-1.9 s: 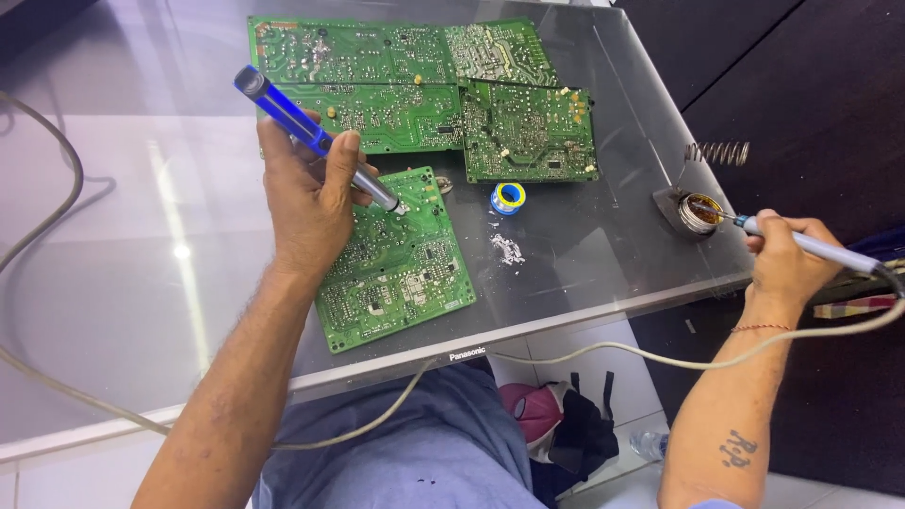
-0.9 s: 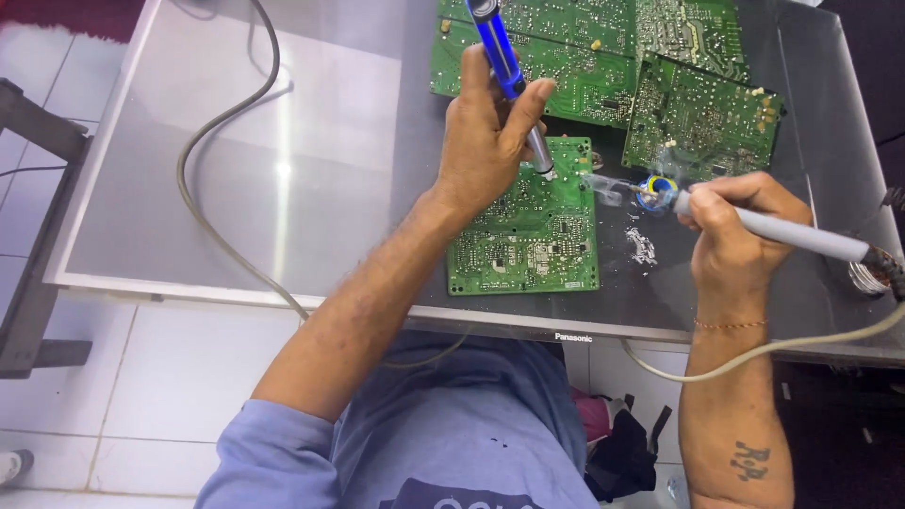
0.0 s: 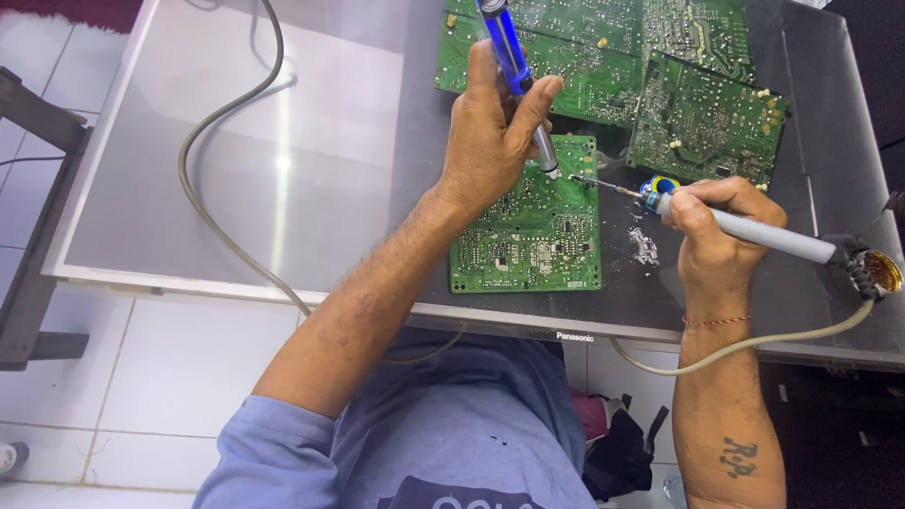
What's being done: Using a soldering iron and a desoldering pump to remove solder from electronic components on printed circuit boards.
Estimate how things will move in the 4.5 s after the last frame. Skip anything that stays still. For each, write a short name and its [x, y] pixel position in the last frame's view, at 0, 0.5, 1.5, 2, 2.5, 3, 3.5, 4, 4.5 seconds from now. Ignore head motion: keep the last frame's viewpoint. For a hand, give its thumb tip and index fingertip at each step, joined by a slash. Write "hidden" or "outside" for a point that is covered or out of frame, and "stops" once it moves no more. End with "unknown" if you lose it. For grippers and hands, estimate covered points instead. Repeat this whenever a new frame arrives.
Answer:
gray corded soldering iron: [724, 222] [725, 223] [723, 208] [723, 228] [724, 235] [717, 236] [675, 282] [687, 273] [686, 270]
right hand: [677, 196]/[682, 200] [679, 196]/[681, 202] [684, 185]/[687, 206] [680, 198]/[679, 211] [684, 203]/[681, 218] [678, 206]/[678, 217] [628, 248]/[641, 243] [648, 244]/[657, 236] [650, 239]/[657, 232]

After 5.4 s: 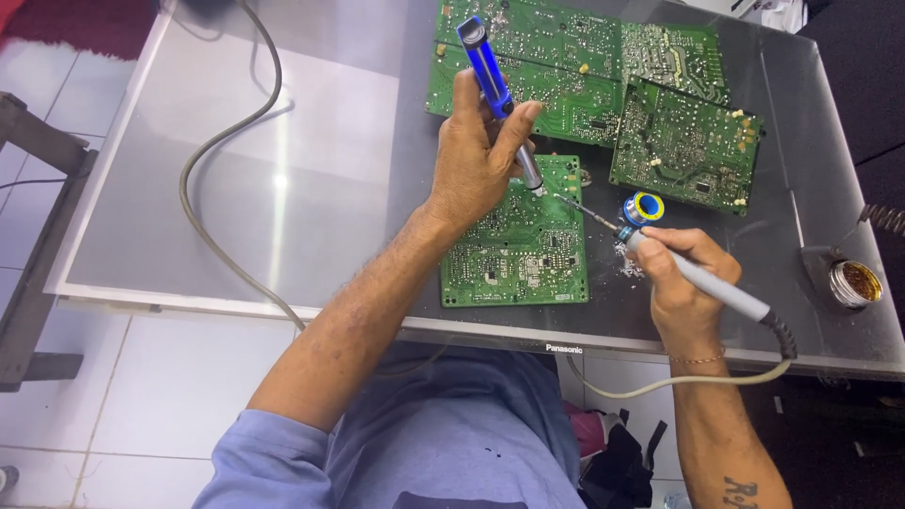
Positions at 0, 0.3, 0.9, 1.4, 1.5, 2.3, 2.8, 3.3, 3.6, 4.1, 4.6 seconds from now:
gray corded soldering iron: [683, 267] [690, 260] [685, 258] [689, 250] [689, 251] [672, 272] [656, 295] [662, 290] [665, 287] [673, 280] [702, 220]
right hand: [645, 240]/[644, 235] [656, 235]/[653, 232] [652, 235]/[650, 232] [658, 225]/[656, 231] [658, 228]/[653, 232] [638, 248]/[642, 239] [618, 261]/[627, 258] [624, 258]/[632, 253] [626, 256]/[633, 250] [633, 248]/[636, 242] [660, 202]/[660, 210]

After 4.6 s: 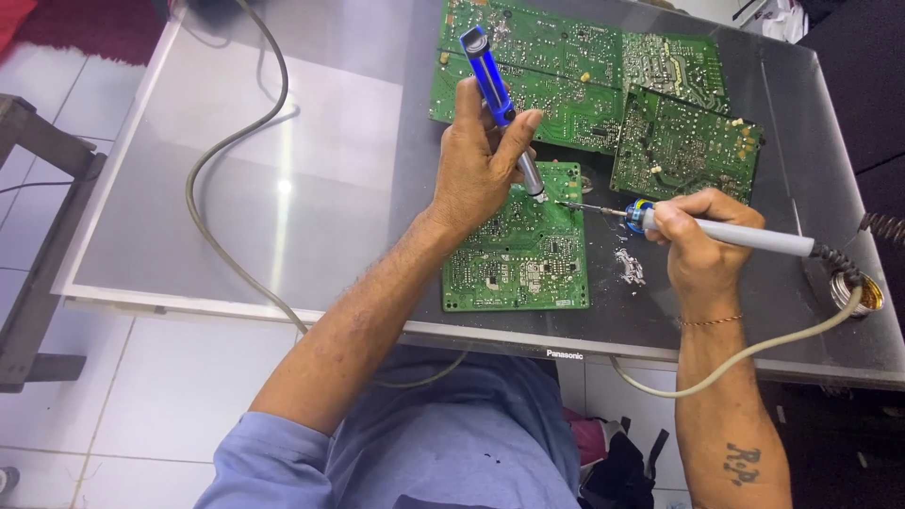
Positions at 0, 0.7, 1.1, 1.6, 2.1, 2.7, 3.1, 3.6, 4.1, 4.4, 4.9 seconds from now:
blue and silver desoldering pump: [505, 115] [504, 89] [529, 65] [544, 101] [541, 115] [540, 120] [511, 107] [520, 109] [525, 110] [525, 108] [515, 104]
gray corded soldering iron: [703, 228] [696, 234] [705, 235] [705, 233] [704, 234] [704, 232] [722, 231] [723, 231] [713, 229] [724, 217] [719, 195]
left hand: [533, 114]/[505, 107] [522, 62]/[530, 49] outside/[565, 26] [556, 56]/[551, 50] [569, 101]/[549, 87] [566, 107]/[545, 94] [513, 77]/[508, 73] [538, 97]/[521, 83] [546, 102]/[528, 89] [546, 101]/[527, 88] [534, 96]/[514, 87]
right hand: [661, 209]/[660, 217] [653, 209]/[652, 216] [658, 212]/[655, 216] [660, 210]/[657, 214] [661, 214]/[660, 218] [660, 210]/[656, 214] [683, 211]/[678, 210] [682, 209]/[680, 210] [671, 208]/[668, 210] [684, 196]/[683, 204] [679, 180]/[676, 188]

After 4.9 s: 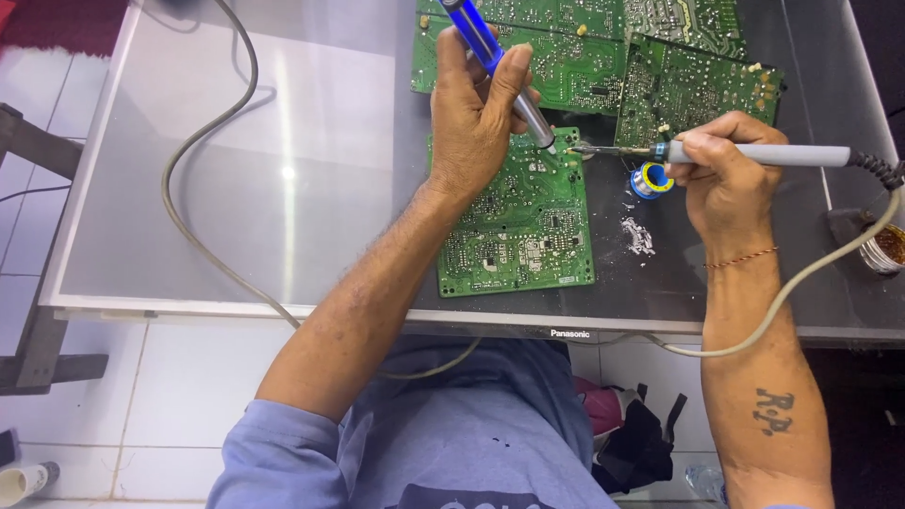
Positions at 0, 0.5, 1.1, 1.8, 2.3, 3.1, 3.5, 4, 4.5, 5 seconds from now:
left hand: [520, 56]/[497, 48] [521, 53]/[498, 47] [536, 64]/[498, 45] stops
right hand: [690, 139]/[687, 147] [688, 139]/[687, 149] [685, 142]/[688, 151] [682, 139]/[683, 147] [684, 141]/[688, 146] [686, 145]/[683, 147] [686, 143]/[686, 148] [681, 158]/[680, 147] stops

